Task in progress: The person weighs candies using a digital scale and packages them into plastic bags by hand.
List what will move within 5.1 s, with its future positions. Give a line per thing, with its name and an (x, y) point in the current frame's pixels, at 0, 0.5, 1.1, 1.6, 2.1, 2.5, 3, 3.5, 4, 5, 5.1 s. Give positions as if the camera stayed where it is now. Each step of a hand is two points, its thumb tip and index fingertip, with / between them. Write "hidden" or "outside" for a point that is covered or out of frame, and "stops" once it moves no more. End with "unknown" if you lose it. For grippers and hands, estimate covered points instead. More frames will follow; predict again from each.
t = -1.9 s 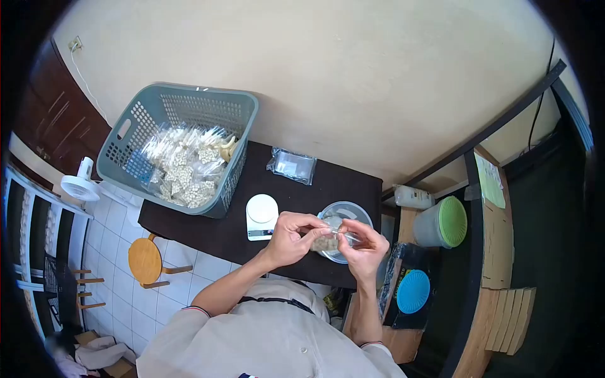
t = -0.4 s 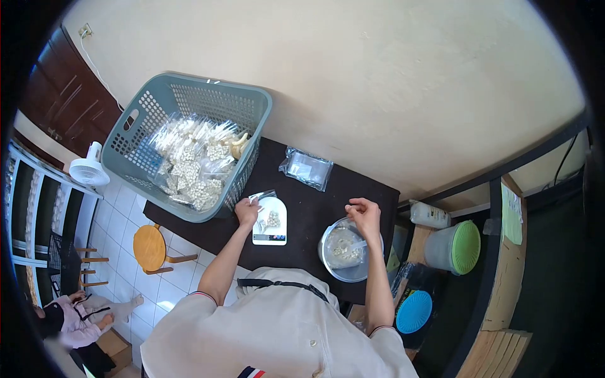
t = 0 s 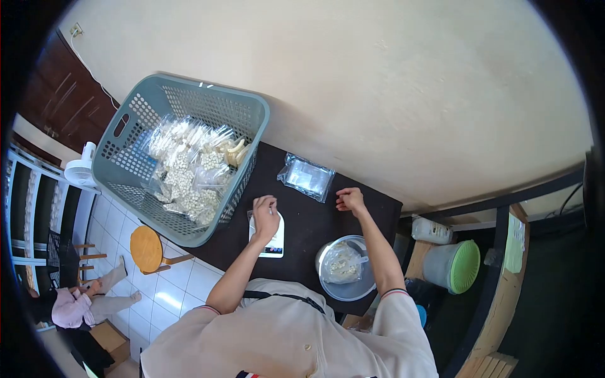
small clear candy bag: (260, 227) (266, 230) (266, 230) (266, 230) (266, 230) (267, 231) (264, 223) (312, 279) (334, 281) (329, 274) (329, 273)
stack of empty plastic bags: (307, 178) (311, 176) (309, 177) (305, 176) (312, 180) (348, 199) (350, 204) stops
left hand: (275, 206)/(275, 199) (289, 184)/(292, 175) (288, 183)/(291, 174) (289, 186)/(290, 173) (277, 180)/(275, 175) (270, 202)/(260, 194) (255, 212)/(249, 210) (318, 280)/(320, 277) (339, 282)/(338, 277) (331, 268)/(333, 267) (332, 268)/(332, 268)
right hand: (342, 197)/(336, 195) (326, 186)/(327, 189) (321, 182)/(329, 184) (313, 181)/(318, 185) (324, 185)/(331, 176) (358, 213)/(366, 202) (353, 232)/(355, 226) (327, 291)/(331, 284) (346, 288)/(349, 285) (329, 279)/(336, 273) (330, 279)/(335, 273)

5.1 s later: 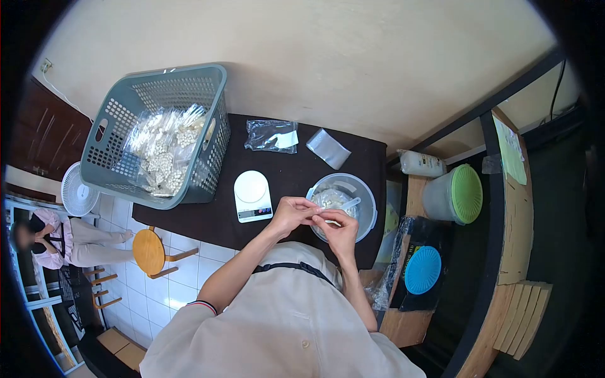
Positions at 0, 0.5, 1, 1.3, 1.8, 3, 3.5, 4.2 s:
small clear candy bag: (318, 217) (319, 221) (321, 226) (326, 224) (326, 224) (331, 239) (336, 242) (339, 242)
left hand: (317, 207)/(319, 208) (320, 212)/(320, 212) (324, 215)/(317, 218) (328, 213)/(322, 220) (321, 211)/(309, 219) (344, 221)/(353, 217) (336, 200)/(356, 222) (361, 253)/(362, 233)
right hand: (317, 217)/(321, 212) (316, 222)/(318, 216) (322, 222)/(321, 221) (330, 220)/(331, 221) (328, 229)/(327, 225) (353, 225)/(354, 227) (346, 212)/(348, 218) (360, 221)/(359, 225)

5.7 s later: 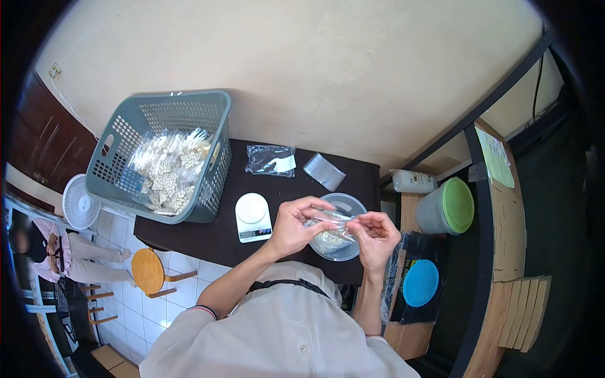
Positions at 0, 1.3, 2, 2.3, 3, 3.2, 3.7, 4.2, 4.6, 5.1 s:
small clear candy bag: (331, 225) (316, 241) (304, 235) (255, 216) (250, 216) (252, 216) (251, 215) (250, 212) (247, 211) (246, 206)
small clear candy bag: hidden hidden hidden hidden hidden (320, 174) (330, 168) (346, 174) (349, 178) (354, 176)
left hand: (332, 226)/(333, 206) (314, 223)/(319, 223) (296, 225)/(302, 225) (246, 198)/(252, 202) (241, 200)/(237, 198) (255, 218)/(242, 196) (255, 225)/(243, 191) (250, 204)/(236, 187) (233, 202)/(233, 202) (255, 207)/(230, 194)
right hand: (350, 223)/(360, 217) (329, 235)/(338, 216) (325, 222)/(333, 208) (333, 185)/(336, 176) (332, 181)/(341, 169) (327, 181)/(335, 171) (342, 173)/(344, 174) (352, 181)/(353, 185) (362, 188)/(368, 196) (363, 184)/(371, 187)

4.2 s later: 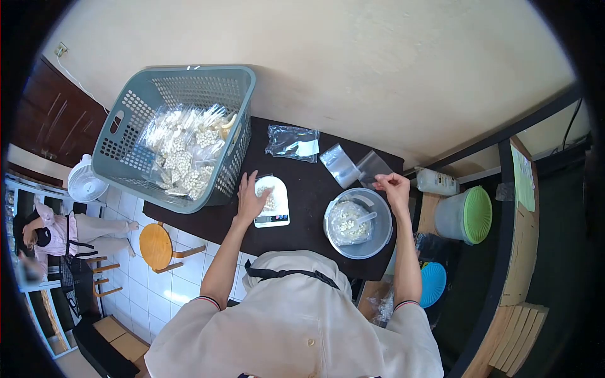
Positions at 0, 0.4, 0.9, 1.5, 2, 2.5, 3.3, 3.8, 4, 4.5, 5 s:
small clear candy bag: (268, 198) (265, 196) (264, 191) (253, 161) (202, 152) hidden hidden hidden hidden hidden hidden
small clear candy bag: (374, 169) (378, 176) (384, 175) (375, 172) (362, 164) (355, 160) (324, 219) (334, 215) (337, 216) (335, 227) (318, 225)
left hand: (269, 191)/(255, 171) (252, 188)/(251, 187) (274, 194)/(248, 178) (259, 172)/(225, 138) (313, 208)/(306, 195) (327, 201)/(322, 197) (326, 205)/(327, 197) (329, 220)/(337, 221) (332, 227)/(338, 228) (330, 238)/(336, 236) (331, 245)/(325, 244)
right hand: (379, 178)/(380, 182) (391, 188)/(395, 198) (392, 185)/(399, 189) (377, 178)/(373, 184) (367, 167)/(367, 163) (362, 164)/(358, 163) (349, 220)/(349, 216) (333, 235)/(340, 225) (335, 236)/(340, 228) (333, 242)/(335, 238) (334, 246)/(338, 246)

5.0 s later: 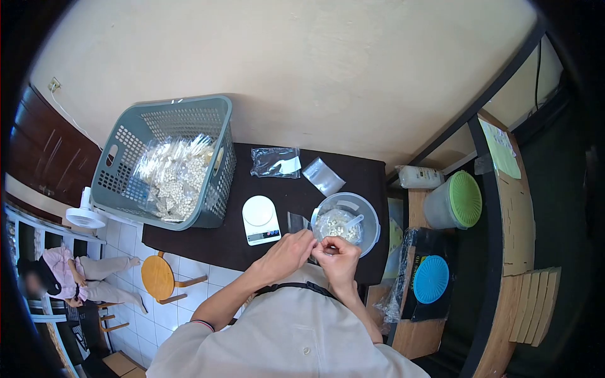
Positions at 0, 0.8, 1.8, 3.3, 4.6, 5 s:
small clear candy bag: (300, 227) (307, 224) (323, 250) (318, 239) (309, 252) (334, 248)
translucent plastic scoop: (353, 221) (353, 221) (353, 221) hidden (337, 225) (339, 223)
left hand: (314, 243)/(308, 243) (318, 245)/(308, 248) (322, 260)/(324, 231) (325, 251)/(317, 232) (314, 265)/(311, 243) (323, 262)/(327, 242)
right hand: (318, 245)/(322, 245) (318, 248)/(325, 241) (322, 250)/(318, 242) (338, 229)/(334, 227) (347, 227)/(348, 225) (349, 225)/(349, 226)

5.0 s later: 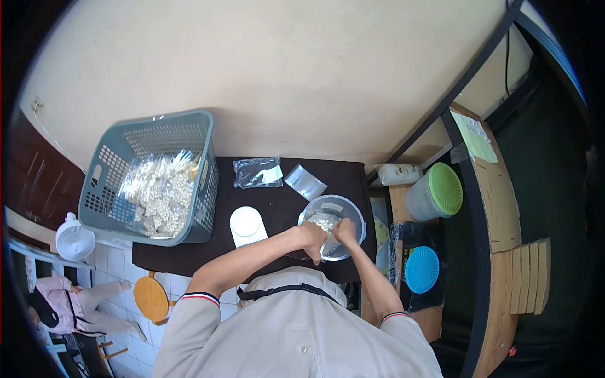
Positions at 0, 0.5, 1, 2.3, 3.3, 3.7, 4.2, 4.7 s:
small clear candy bag: (324, 249) (306, 228) (295, 218) (323, 191) (284, 222) (272, 231) (188, 176) (225, 216)
translucent plastic scoop: (325, 225) (333, 215) (332, 214) (345, 149) (343, 219) stops
left hand: (314, 263)/(316, 244) (318, 243)/(307, 224) (326, 230)/(320, 210) (343, 174)/(362, 178) (302, 227)/(305, 182) (250, 234)/(282, 168) (179, 201)/(202, 154) (230, 224)/(230, 210)
right hand: (335, 226)/(335, 227) (346, 216)/(345, 217) (348, 208)/(350, 210) (362, 150)/(357, 141) (347, 212)/(350, 208) (303, 237)/(288, 232) (202, 163)/(203, 168) (232, 211)/(228, 208)

